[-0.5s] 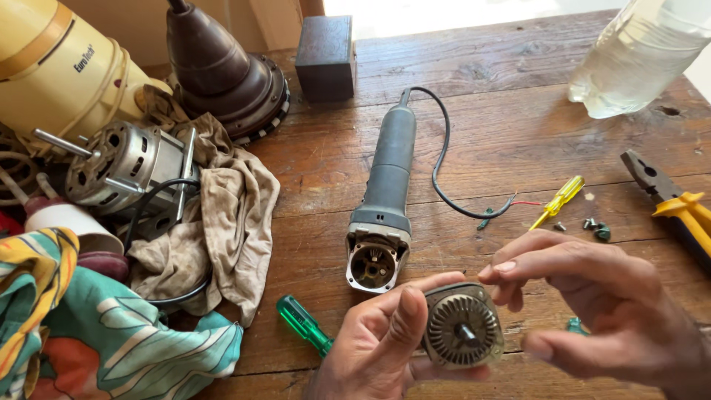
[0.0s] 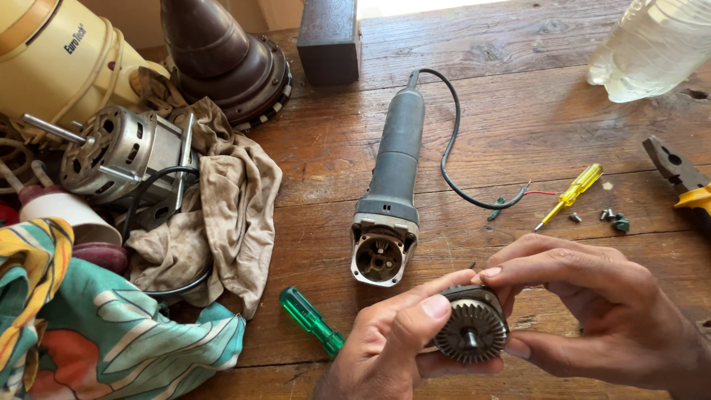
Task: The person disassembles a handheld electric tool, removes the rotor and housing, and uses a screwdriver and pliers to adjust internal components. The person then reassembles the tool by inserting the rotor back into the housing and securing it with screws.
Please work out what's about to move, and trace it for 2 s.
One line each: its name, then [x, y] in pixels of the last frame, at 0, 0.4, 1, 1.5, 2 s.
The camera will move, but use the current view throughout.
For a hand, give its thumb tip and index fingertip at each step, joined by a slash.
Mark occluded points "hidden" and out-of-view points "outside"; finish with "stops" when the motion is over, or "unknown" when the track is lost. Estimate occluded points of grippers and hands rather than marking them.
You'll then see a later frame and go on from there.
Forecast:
left hand: [429, 296]/[479, 280] [434, 300]/[474, 280] [439, 303]/[471, 280] [444, 302]/[477, 287] [452, 308]/[473, 282]
right hand: [517, 352]/[490, 279] [526, 316]/[495, 264] [516, 309]/[494, 265] [516, 313]/[498, 273] [517, 305]/[506, 266]

